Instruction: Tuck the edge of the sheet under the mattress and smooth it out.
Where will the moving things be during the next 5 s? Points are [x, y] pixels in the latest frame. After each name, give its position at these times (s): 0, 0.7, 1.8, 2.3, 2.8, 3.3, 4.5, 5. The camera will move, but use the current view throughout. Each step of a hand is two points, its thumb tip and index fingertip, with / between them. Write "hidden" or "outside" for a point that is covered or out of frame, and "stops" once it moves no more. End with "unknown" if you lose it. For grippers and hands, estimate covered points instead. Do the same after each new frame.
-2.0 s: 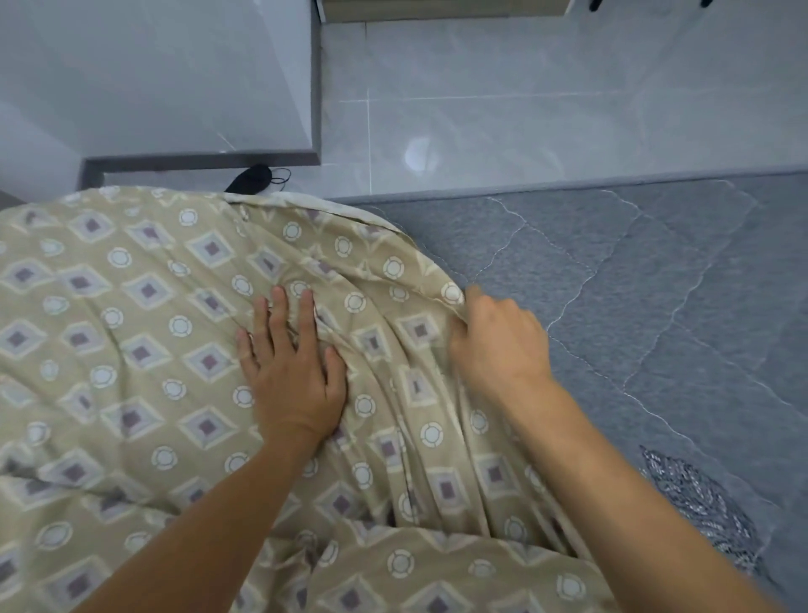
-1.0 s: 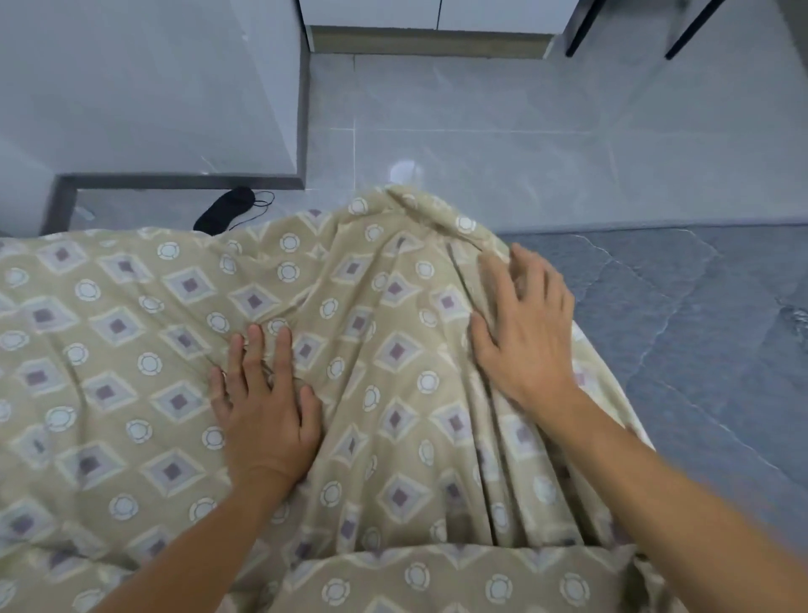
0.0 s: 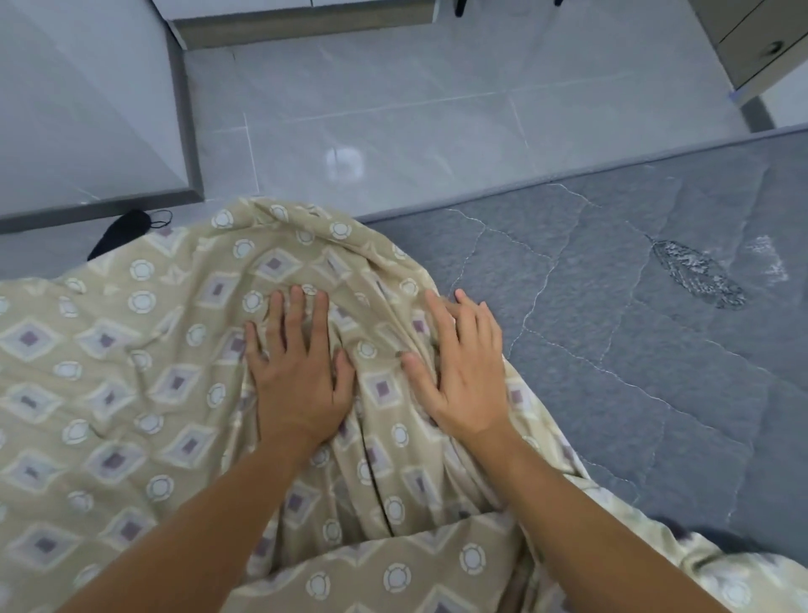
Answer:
beige diamond-patterned bed sheet: [341, 436] [364, 438] [377, 387] [390, 390] [435, 411] [476, 429] [503, 383] [522, 355]
left hand: [336, 350]/[311, 293] [336, 350]/[312, 296] [337, 353]/[312, 298] [337, 350]/[311, 297] [337, 352]/[310, 300] [524, 332]/[519, 268] [504, 343]/[503, 283] [503, 340]/[502, 283]
right hand: [412, 345]/[436, 289] [453, 362]/[464, 368] [496, 231]/[502, 218] [469, 106]/[494, 101] [552, 350]/[569, 307] [555, 350]/[568, 306] [618, 268]/[635, 270] [593, 214]/[629, 162]

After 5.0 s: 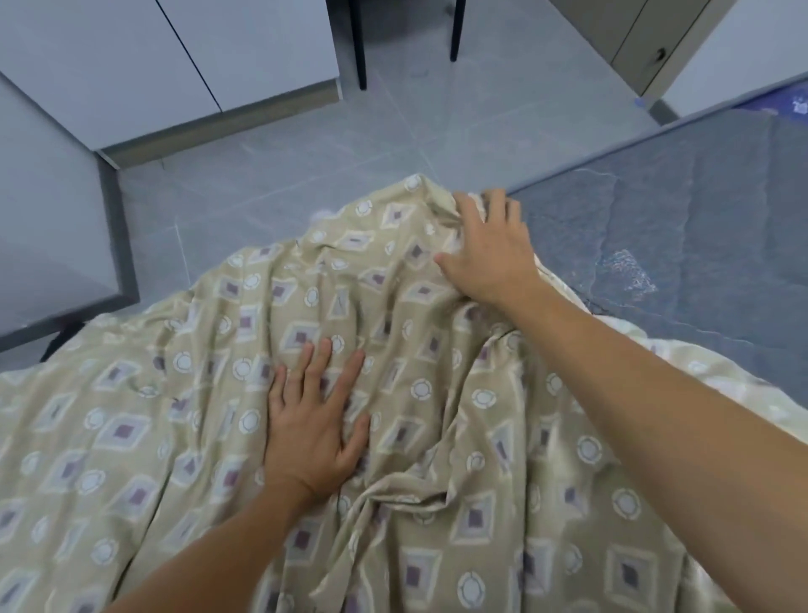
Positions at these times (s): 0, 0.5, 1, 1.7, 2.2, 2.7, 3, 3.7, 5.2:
beige diamond-patterned bed sheet: [385, 423] [414, 434] [410, 447] [402, 444] [435, 450] [457, 483] [461, 474] [434, 407] [496, 356]
left hand: [362, 411]/[352, 352] [363, 410]/[351, 353] [362, 416]/[349, 355] [366, 413]/[352, 352] [367, 412]/[353, 353] [490, 377]/[461, 325] [483, 376]/[456, 323] [480, 376]/[450, 327] [473, 383]/[450, 333]
right hand: [438, 264]/[462, 209] [457, 390]/[465, 328] [458, 393]/[469, 332] [462, 390]/[469, 333] [518, 390]/[509, 329] [531, 386]/[531, 336] [529, 396]/[528, 338] [552, 298]/[534, 303] [558, 208]/[551, 158]

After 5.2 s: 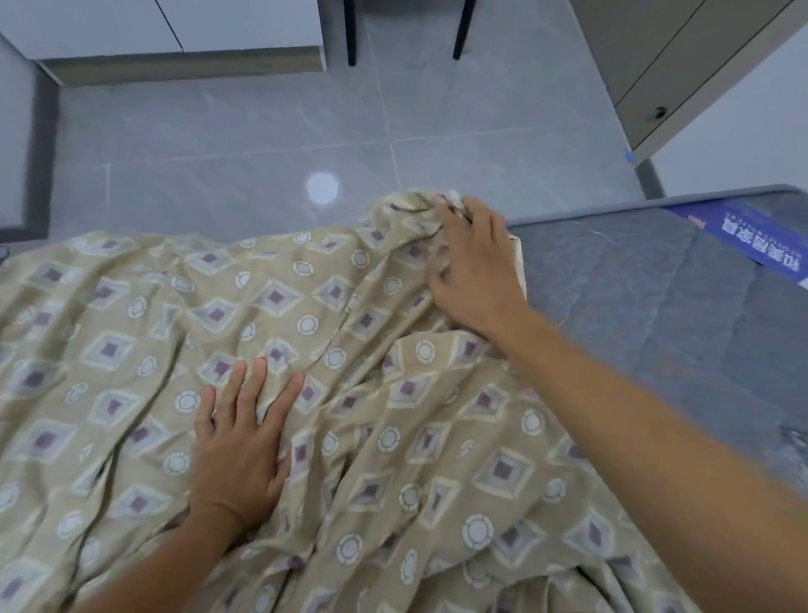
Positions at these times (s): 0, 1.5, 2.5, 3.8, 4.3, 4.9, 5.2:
beige diamond-patterned bed sheet: [316, 417] [338, 475] outside [356, 571] [336, 595] [349, 492] [356, 480]
left hand: [291, 437]/[287, 376] [301, 435]/[289, 374] outside [440, 556]/[402, 501] [453, 536]/[420, 500] [442, 423]/[415, 372] [440, 422]/[413, 371]
right hand: [435, 273]/[445, 217] [476, 492]/[477, 428] outside [562, 491]/[580, 511] [622, 473]/[651, 514] [520, 425]/[503, 407] [553, 404]/[543, 386]

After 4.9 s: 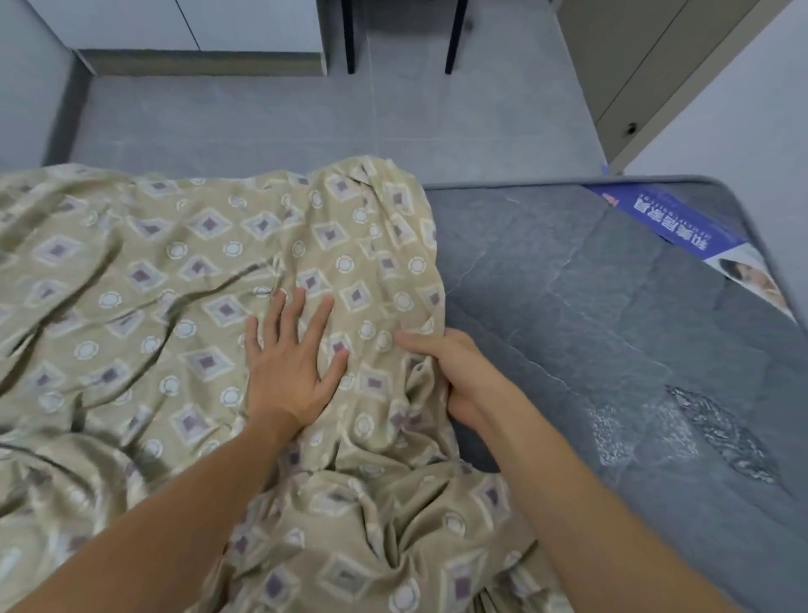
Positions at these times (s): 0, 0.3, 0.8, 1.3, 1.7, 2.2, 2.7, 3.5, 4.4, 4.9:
beige diamond-patterned bed sheet: [234, 379] [243, 373] [252, 360] [244, 361] [250, 353] [288, 344] [328, 341] [366, 330] [398, 302] [395, 293]
left hand: [340, 345]/[323, 298] [339, 345]/[322, 299] [339, 347]/[321, 299] [338, 347]/[322, 301] [339, 347]/[323, 300] [340, 347]/[322, 302] [340, 349]/[322, 302] [339, 349]/[321, 306] [466, 276]/[464, 238] [460, 290]/[459, 234]
right hand: [394, 338]/[393, 332] [437, 332]/[434, 319] [509, 244]/[483, 269] [366, 335]/[379, 332] [421, 277]/[428, 296] [477, 249]/[506, 275] [473, 279]/[490, 277] [522, 323]/[549, 292] [555, 299]/[543, 282] [485, 283]/[497, 258]

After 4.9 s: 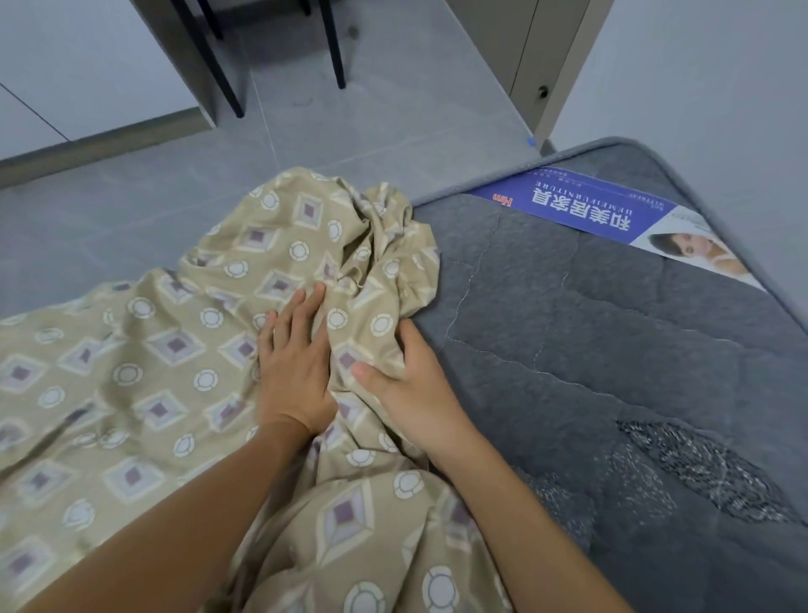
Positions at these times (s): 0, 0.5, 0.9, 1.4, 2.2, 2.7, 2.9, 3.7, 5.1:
beige diamond-patterned bed sheet: [246, 404] [341, 401] [366, 365] [376, 363] [386, 379] [385, 386] [395, 395] outside outside
left hand: [354, 356]/[331, 293] [351, 351]/[338, 297] [351, 352]/[338, 297] [351, 352]/[338, 297] [353, 351]/[335, 297] [354, 351]/[338, 298] [355, 351]/[340, 297] outside outside
right hand: [352, 362]/[364, 323] [530, 249]/[569, 252] [571, 178]/[621, 137] [623, 132]/[642, 99] [519, 408]/[540, 349] [537, 467]/[572, 399] [546, 457]/[570, 400] outside/[621, 550] outside

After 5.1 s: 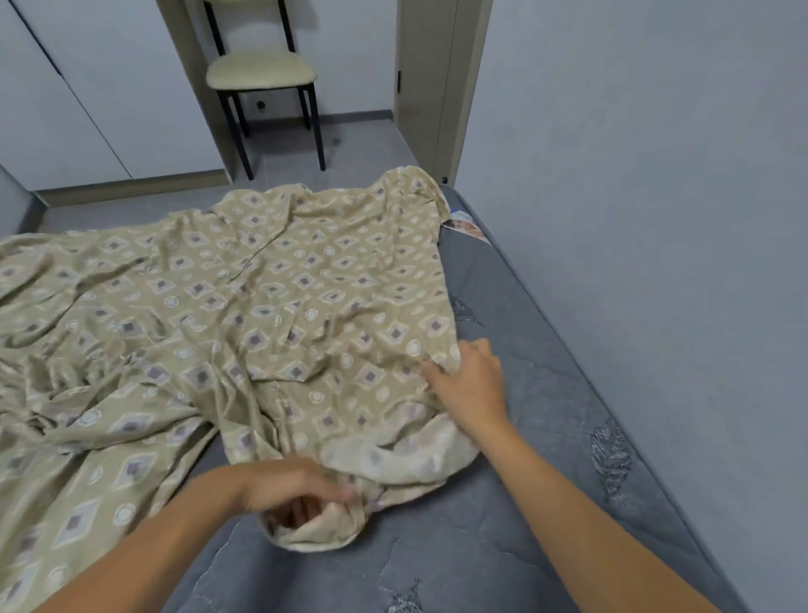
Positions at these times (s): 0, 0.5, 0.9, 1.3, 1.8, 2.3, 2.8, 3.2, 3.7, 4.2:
beige diamond-patterned bed sheet: [227, 341] [248, 353] [283, 325] [300, 308] [330, 303] [371, 285] [389, 284] [392, 275] [404, 265] [392, 262]
left hand: [349, 495]/[315, 518] [400, 422]/[388, 399] [422, 337]/[398, 344] [404, 332]/[394, 347] [444, 320]/[437, 296] [468, 284]/[453, 273] [445, 286]/[428, 256] [443, 265]/[437, 241] [440, 269]/[434, 245] [438, 272]/[430, 251]
right hand: [425, 364]/[446, 372] [398, 404]/[415, 406] [442, 360]/[430, 364] [435, 343]/[424, 347] [488, 351]/[478, 353] [546, 291]/[558, 294] [538, 314]/[537, 308] [542, 304]/[542, 300] [510, 270]/[509, 258] [447, 253]/[465, 256]

